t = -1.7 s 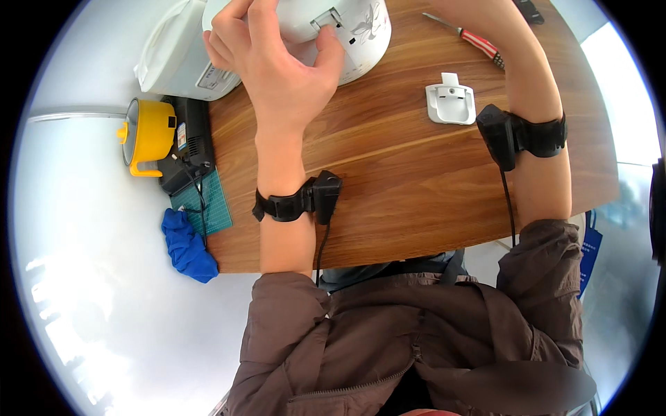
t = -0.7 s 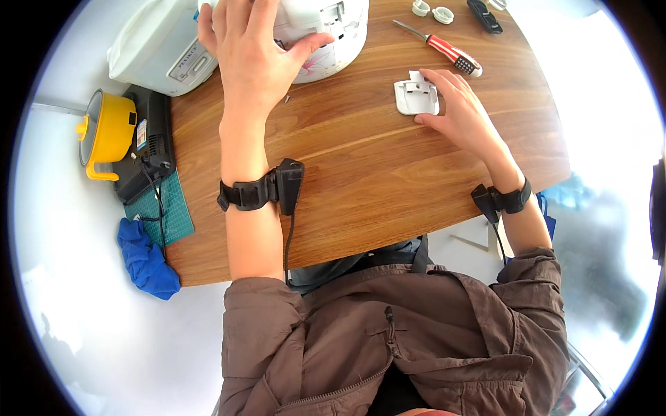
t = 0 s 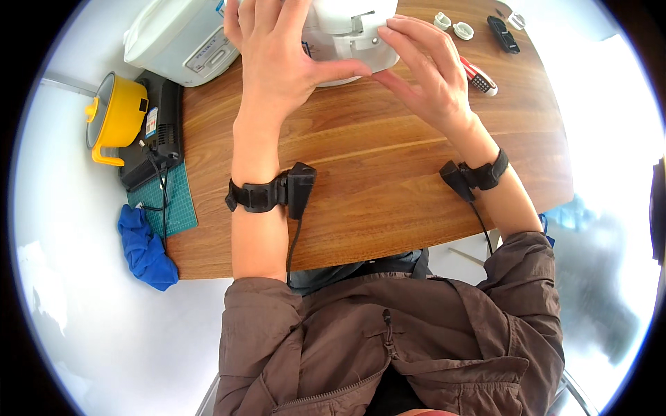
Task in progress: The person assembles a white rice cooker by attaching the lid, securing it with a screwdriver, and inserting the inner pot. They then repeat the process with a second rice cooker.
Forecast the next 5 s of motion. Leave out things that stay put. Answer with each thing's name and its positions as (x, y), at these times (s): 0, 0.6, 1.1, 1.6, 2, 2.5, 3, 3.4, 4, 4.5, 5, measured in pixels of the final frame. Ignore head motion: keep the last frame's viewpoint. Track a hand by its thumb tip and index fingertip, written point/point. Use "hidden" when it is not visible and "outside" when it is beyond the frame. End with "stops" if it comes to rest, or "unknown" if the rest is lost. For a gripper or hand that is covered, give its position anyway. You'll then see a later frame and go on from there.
white rice cooker with pink floral print: (317, 16) (315, 12) (319, 22) (321, 17) outside outside outside outside outside outside (310, 5)
white plastic hinge cover: (366, 48) (349, 33) (353, 41) (356, 37) (353, 28) (345, 28) (356, 23) (357, 23) (366, 34) (359, 37) (359, 35)
left hand: (376, 65)/outside (365, 32)/outside (357, 35)/outside (349, 36)/outside (358, 42)/outside (358, 32)/outside (354, 33)/outside (355, 41)/outside (358, 36)/outside (339, 13)/outside (342, 10)/outside
right hand: (380, 71)/(379, 30) (372, 56)/(369, 27) (370, 56)/outside (346, 117)/(345, 113) (323, 116)/(321, 107) (389, 67)/(383, 67) (408, 31)/(401, 31) (369, 36)/(381, 27) (377, 41)/(389, 35) (374, 42)/(387, 31) (376, 41)/(388, 30)

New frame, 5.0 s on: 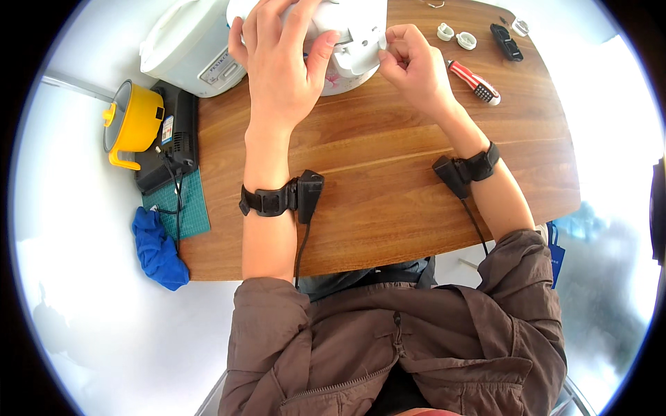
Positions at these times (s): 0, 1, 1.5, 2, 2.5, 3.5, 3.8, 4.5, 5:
white plastic hinge cover: (360, 52) (363, 54) (360, 52) (370, 84) (377, 68) (373, 55) (361, 48) (350, 39) (348, 37)
left hand: (341, 30)/outside (346, 29)/outside (347, 31)/outside (338, 29)/outside (365, 88)/(313, 6) (374, 67)/(332, 6) (384, 80)/(348, 12) (376, 37)/outside (374, 34)/outside
right hand: (378, 56)/(390, 44) (386, 58)/(390, 39) (380, 57)/(386, 41) (376, 82)/(381, 58) (383, 68)/(384, 46) (380, 61)/(393, 45) (376, 57)/(394, 49) (375, 51)/(394, 53) (374, 53)/(392, 56)

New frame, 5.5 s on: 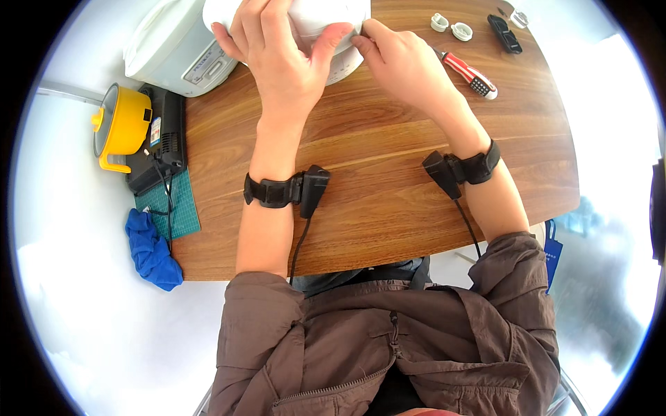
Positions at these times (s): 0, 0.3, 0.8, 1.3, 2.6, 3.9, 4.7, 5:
white rice cooker with pink floral print: (295, 19) (296, 18) (258, 13) stops
white plastic hinge cover: (340, 33) (335, 33) (320, 41) stops
screwdriver with American flag handle: (459, 68) (459, 68) (459, 68) (459, 68) (353, 34) (357, 36) (356, 41) (423, 64)
small metal screw: hidden hidden outside hidden (225, 4) outside outside outside
left hand: (350, 23)/outside (337, 33)/outside (354, 32)/outside (376, 33)/(368, 11) (208, 19)/(218, 1) (232, 2)/outside (240, 6)/outside (305, 7)/outside
right hand: (356, 42)/(371, 45) (379, 23)/(382, 28) outside (404, 11)/(376, 16) (365, 59)/(345, 15) (365, 55)/(361, 14) (360, 59)/(358, 16) (424, 76)/(434, 47)

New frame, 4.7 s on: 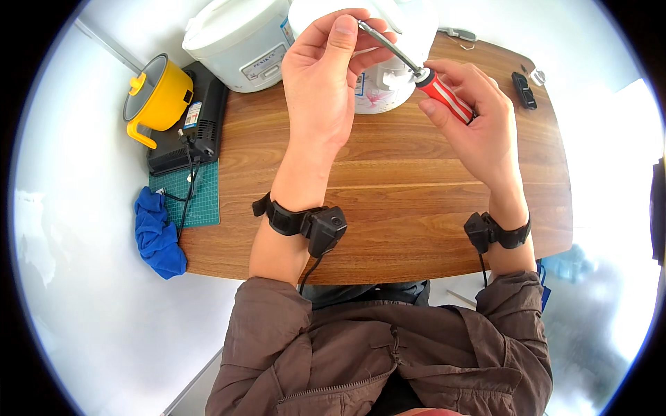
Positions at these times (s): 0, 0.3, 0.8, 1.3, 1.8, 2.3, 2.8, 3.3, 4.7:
screwdriver with American flag handle: (437, 90) (474, 119) (473, 161) (462, 144) (460, 144) (458, 140) (459, 141) (456, 148) (471, 136)
small metal screw: (357, 21) (400, 41) (427, 85) (414, 70) (412, 70) (416, 72) (411, 71) (416, 75) (421, 69)
left hand: (339, 24)/(358, 19) (404, 50)/(421, 44) (430, 89)/(438, 91) (415, 74)/(425, 75) (414, 77)/(423, 77) (414, 78)/(430, 84) (286, 10)/(287, 6) (329, 26)/(338, 7) (328, 25)/(337, 4)
right hand: (424, 101)/(431, 66) (468, 125)/(478, 103) (471, 200)/(487, 168) (463, 181)/(480, 152) (465, 180)/(479, 153) (462, 178)/(476, 152) (463, 174)/(487, 153) (458, 178)/(472, 159) (489, 171)/(493, 153)

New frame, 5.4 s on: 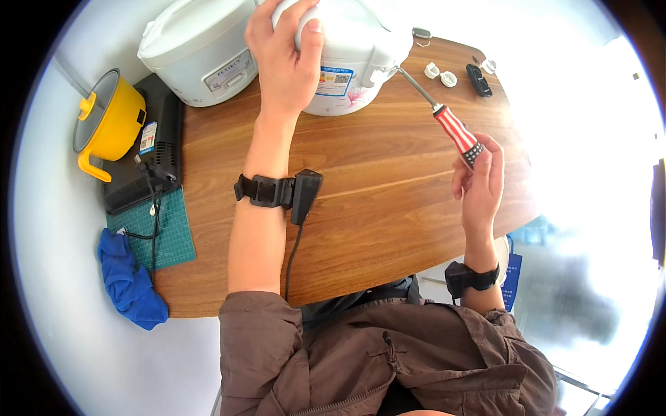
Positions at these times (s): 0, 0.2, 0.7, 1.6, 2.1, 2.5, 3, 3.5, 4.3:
screwdriver with American flag handle: (450, 124) (454, 123) (454, 117) (450, 116) (444, 121) (439, 116) (443, 112) (437, 109) (440, 103)
left hand: (313, 25)/(311, 4) (313, 25)/(313, 4) (315, 22)/(312, 2) (310, 22)/(308, 2) (311, 25)/(322, 4) (305, 25)/(320, 4) (305, 23)/(320, 1) (298, 23)/(310, 1) (294, 23)/(305, 1)
right hand: (478, 150)/(474, 136) (474, 151)/(480, 134) (485, 140)/(482, 129) (484, 141)/(486, 124) (472, 141)/(467, 124) (461, 127)/(453, 125) (457, 132)/(455, 117) (454, 127)/(440, 123) (448, 119)/(459, 92)

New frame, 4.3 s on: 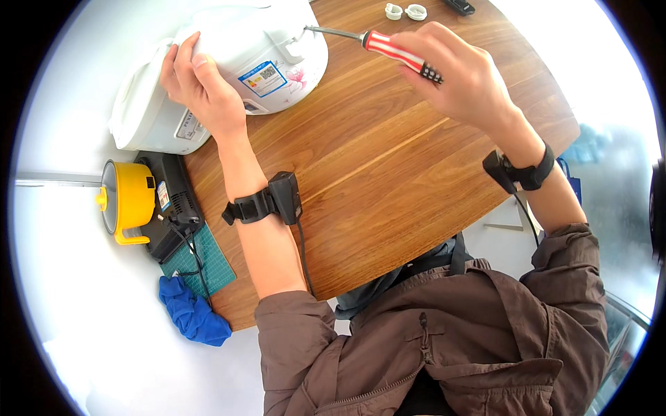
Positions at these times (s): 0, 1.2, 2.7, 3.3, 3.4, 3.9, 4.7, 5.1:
screwdriver with American flag handle: (385, 46) (383, 46) (378, 110) (378, 116) stops
small round white valve cap: (393, 11) (393, 11) (393, 11) (393, 11) (393, 11) outside outside (244, 1)
left hand: (199, 63)/(201, 36) (203, 61)/(207, 32) (206, 59)/(200, 35) (200, 63)/(184, 46) (205, 62)/(185, 49) (229, 70)/(196, 68) (221, 77)/(208, 58) (225, 73)/(211, 56)
right hand: (401, 59)/(397, 24) (389, 57)/(385, 50) (391, 118)/(375, 103) (405, 71)/(402, 56) (415, 48)/(413, 37) (392, 24)/(382, 10) outside (251, 4)/outside

